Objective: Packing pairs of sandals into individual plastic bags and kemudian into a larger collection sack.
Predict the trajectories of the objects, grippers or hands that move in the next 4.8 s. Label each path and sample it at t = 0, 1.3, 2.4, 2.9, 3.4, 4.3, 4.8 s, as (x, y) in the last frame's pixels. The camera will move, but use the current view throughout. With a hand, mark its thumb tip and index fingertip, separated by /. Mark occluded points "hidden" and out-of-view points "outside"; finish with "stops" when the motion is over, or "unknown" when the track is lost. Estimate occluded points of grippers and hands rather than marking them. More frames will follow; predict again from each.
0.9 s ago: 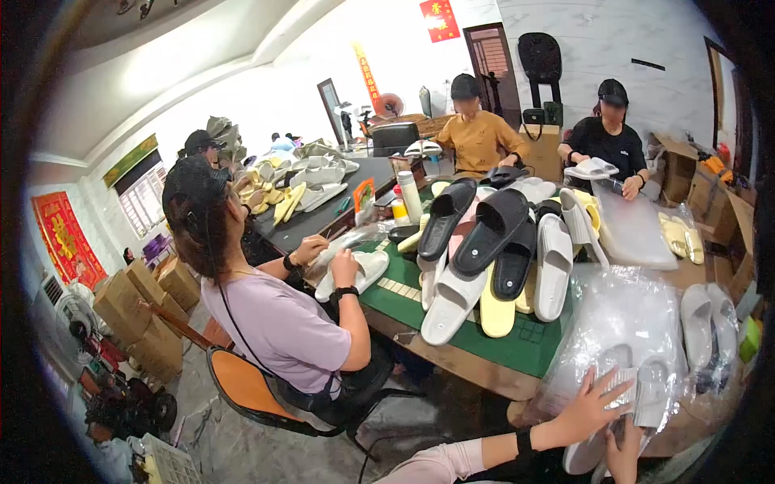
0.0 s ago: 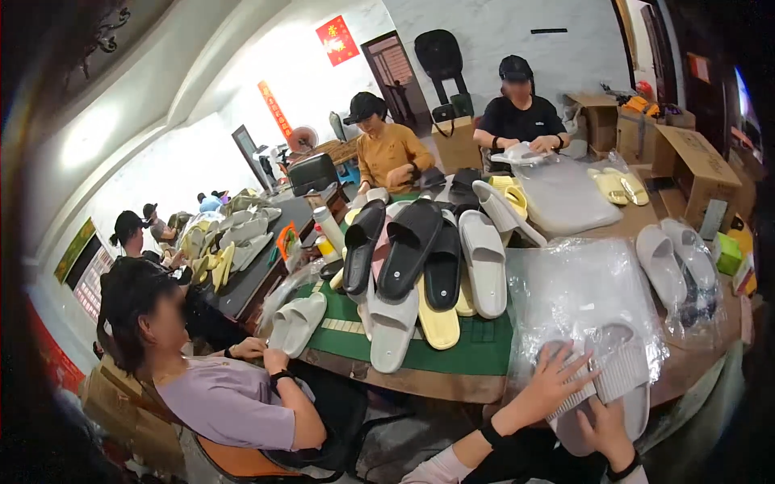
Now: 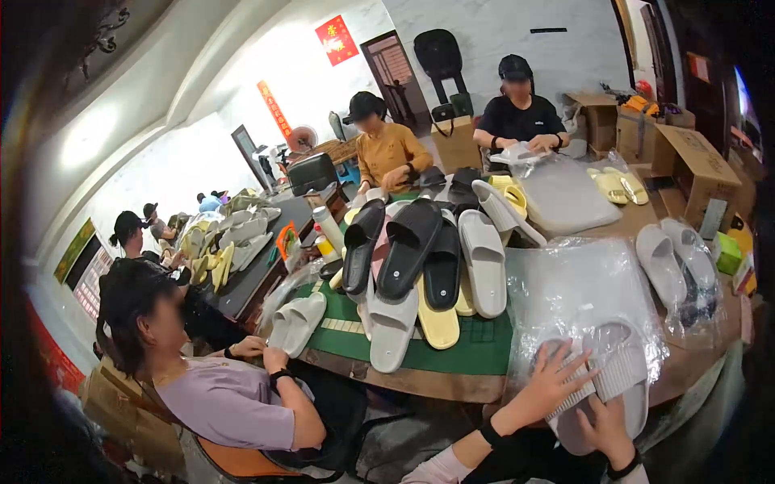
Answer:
pair of light grey sandals: (596, 380) (585, 375) (572, 360) (535, 402) (557, 388) (596, 363) (592, 351)
clear plastic bag: (581, 315) (602, 313) (593, 316) (586, 312) (608, 311) (588, 316) (580, 322)
left hand: (572, 384)/(597, 367) (547, 382)/(566, 366) (514, 361)/(508, 337) (498, 367)/(501, 357) (524, 367)/(520, 350) (561, 386)/(587, 375) (579, 438)/(601, 432)
right hand: (581, 416)/(589, 394) (580, 397)/(587, 388) (567, 378)/(573, 369) (554, 416)/(551, 393) (568, 401)/(567, 380) (599, 387)/(608, 367) (630, 362)/(636, 347)

